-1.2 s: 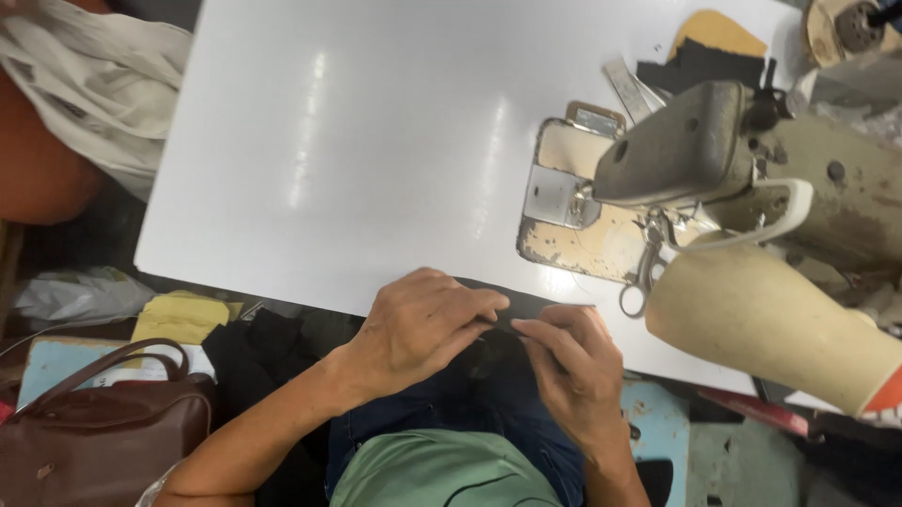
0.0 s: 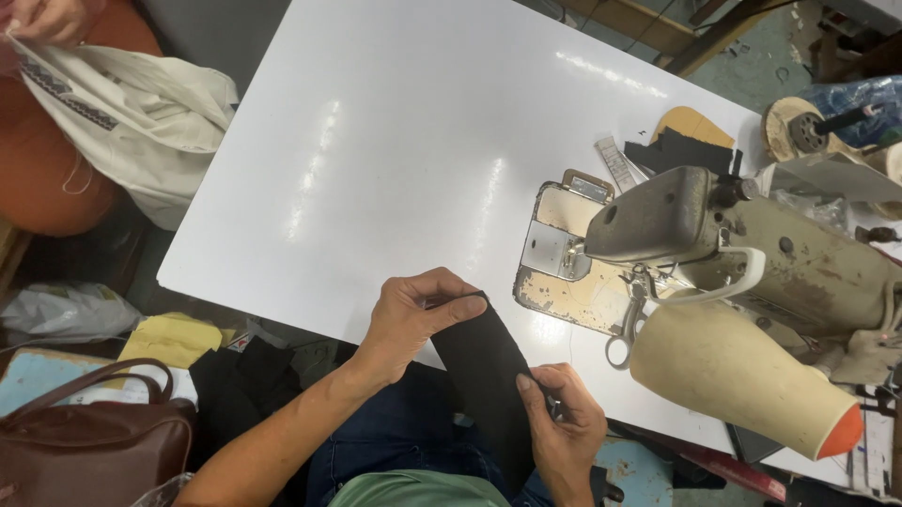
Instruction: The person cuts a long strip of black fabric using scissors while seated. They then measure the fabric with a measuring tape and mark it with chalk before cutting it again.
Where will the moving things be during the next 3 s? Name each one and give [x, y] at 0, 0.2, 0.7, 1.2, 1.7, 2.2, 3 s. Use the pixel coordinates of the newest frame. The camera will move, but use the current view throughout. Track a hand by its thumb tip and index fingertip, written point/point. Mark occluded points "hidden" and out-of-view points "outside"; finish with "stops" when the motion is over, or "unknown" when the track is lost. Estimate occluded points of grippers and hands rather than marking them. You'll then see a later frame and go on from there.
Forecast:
long black fabric strip: [486, 369] [476, 377] [430, 396] [466, 392] [461, 381] [472, 388] [474, 386]
large metal scissors: [630, 315] [630, 315] [625, 325] [620, 335] [619, 382] [550, 388] [547, 388]
left hand: [482, 305]/[479, 301] [473, 302]/[468, 308] [450, 342]/[447, 336] [510, 331]/[510, 334] [503, 315]/[501, 312] [513, 329]/[514, 324] [512, 338]/[515, 330]
right hand: [524, 376]/[524, 383] [517, 380]/[517, 383] [633, 374]/[654, 349] [641, 373]/[652, 375] [590, 435]/[617, 449] [529, 448]/[573, 459] [530, 436]/[577, 453]

